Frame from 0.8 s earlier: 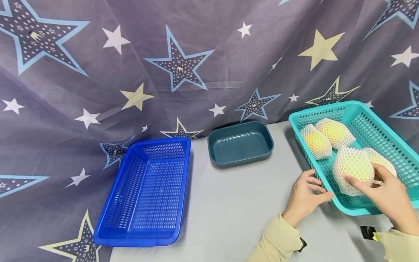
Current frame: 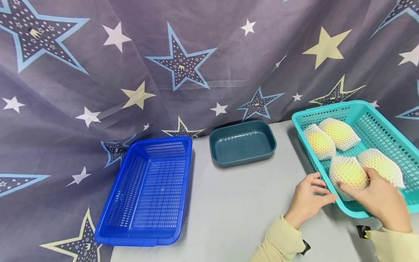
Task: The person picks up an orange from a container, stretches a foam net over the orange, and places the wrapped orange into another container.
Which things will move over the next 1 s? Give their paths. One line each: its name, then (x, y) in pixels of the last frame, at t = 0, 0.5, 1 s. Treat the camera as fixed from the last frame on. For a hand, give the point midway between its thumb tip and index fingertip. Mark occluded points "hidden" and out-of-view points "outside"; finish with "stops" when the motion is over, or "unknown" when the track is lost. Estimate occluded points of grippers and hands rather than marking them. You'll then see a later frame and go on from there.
left hand: (321, 182) (321, 182) (303, 184)

